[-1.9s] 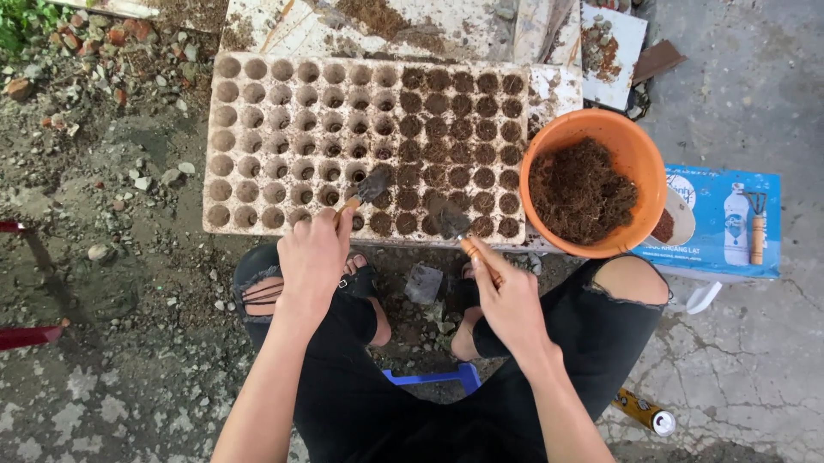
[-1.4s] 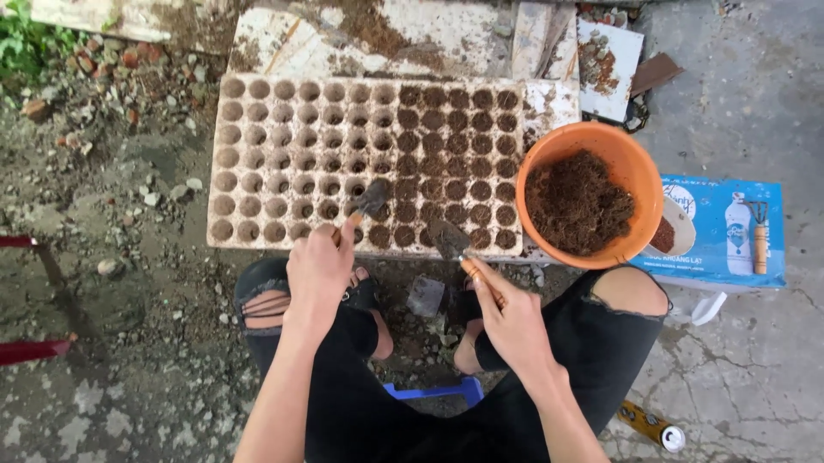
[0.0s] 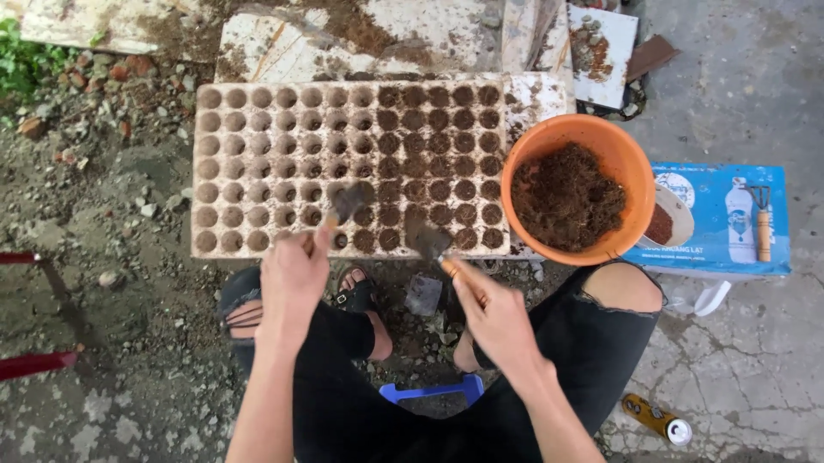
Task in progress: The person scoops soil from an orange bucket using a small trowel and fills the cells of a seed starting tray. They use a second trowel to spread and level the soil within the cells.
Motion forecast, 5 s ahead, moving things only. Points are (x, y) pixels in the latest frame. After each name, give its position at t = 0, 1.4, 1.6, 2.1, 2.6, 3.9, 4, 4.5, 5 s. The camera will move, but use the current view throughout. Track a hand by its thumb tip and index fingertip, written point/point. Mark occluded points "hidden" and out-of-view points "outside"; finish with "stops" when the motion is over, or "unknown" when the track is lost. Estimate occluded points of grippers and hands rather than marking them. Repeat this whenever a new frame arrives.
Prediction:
small wooden-handled trowel: (333, 219) (274, 202) (274, 202) (303, 218) (289, 212) (284, 215) (283, 214) (282, 212) (289, 210)
small wooden-handled trowel: (447, 262) (387, 207) (391, 212) (484, 194) (569, 188) (599, 184) (598, 186) (590, 181) (589, 182)
left hand: (333, 236)/(323, 273) (264, 228)/(274, 242) (258, 225)/(273, 243) (286, 237)/(279, 257) (272, 238)/(278, 250) (261, 234)/(271, 245) (262, 234)/(269, 244) (260, 233)/(269, 245) (266, 228)/(276, 241)
right hand: (456, 282)/(444, 258) (396, 223)/(386, 208) (401, 227)/(394, 210) (496, 212)/(490, 198) (570, 203)/(574, 187) (613, 168)/(588, 196) (617, 168)/(595, 196) (601, 160)/(588, 180) (602, 166)/(588, 193)

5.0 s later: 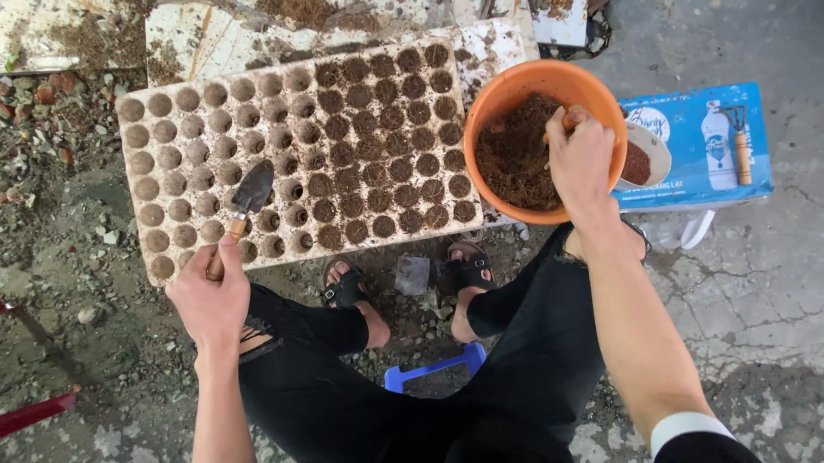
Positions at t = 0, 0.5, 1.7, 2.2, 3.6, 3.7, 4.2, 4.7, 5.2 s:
small wooden-handled trowel: (241, 217) (242, 220) (239, 222) (244, 221) (242, 223) (243, 223) (242, 222) (253, 204) (260, 193)
small wooden-handled trowel: (554, 132) (546, 136) (544, 134) (523, 155) (520, 145) (517, 147) (538, 146) (383, 174) (333, 162)
left hand: (218, 241)/(234, 252) (227, 247)/(235, 257) (223, 250)/(231, 261) (228, 250)/(234, 259) (223, 250)/(235, 263) (223, 249)/(236, 261) (232, 252)/(236, 259) (251, 227)/(256, 237) (253, 220)/(262, 224)
right hand: (564, 113)/(554, 145) (565, 118)/(548, 136) (555, 136)/(541, 139) (518, 151)/(519, 158) (545, 142)/(530, 143) (541, 145)/(525, 145) (572, 155)/(553, 147) (420, 175)/(405, 171) (342, 146)/(338, 154)

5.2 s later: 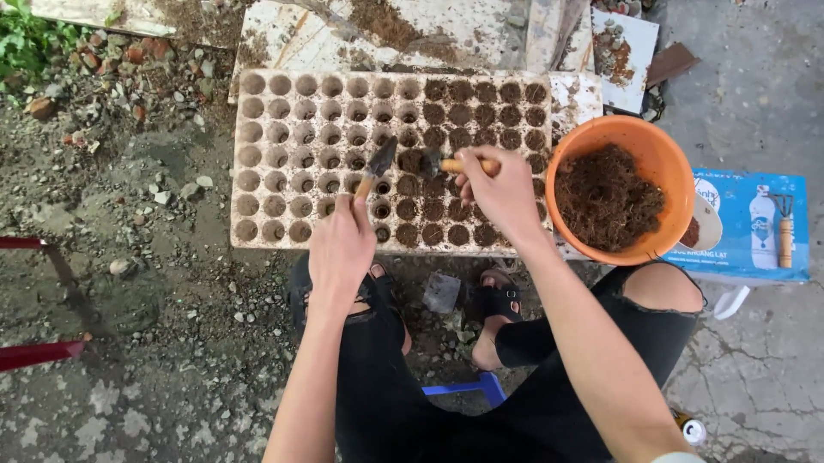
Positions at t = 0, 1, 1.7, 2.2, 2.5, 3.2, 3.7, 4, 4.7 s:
small wooden-handled trowel: (368, 180) (365, 177) (374, 156) (394, 140) (318, 177) (306, 203) (318, 209) (323, 206) (332, 205)
small wooden-handled trowel: (447, 165) (451, 173) (564, 253) (563, 235) (456, 154) (425, 133) (430, 127) (430, 134) (635, 195)
left hand: (360, 203)/(358, 209) (355, 203)/(356, 211) (363, 163)/(344, 174) (388, 151)/(363, 143) (312, 207)/(323, 226) (292, 239)/(316, 240) (304, 237)/(322, 240) (309, 237)/(321, 242) (319, 234)/(319, 237)
right hand: (462, 153)/(451, 159) (469, 182)/(464, 172) (594, 263)/(584, 251) (585, 245)/(578, 229) (454, 159)/(455, 154) (416, 140)/(422, 154) (425, 126)/(433, 137) (427, 139)/(436, 143) (645, 185)/(643, 205)

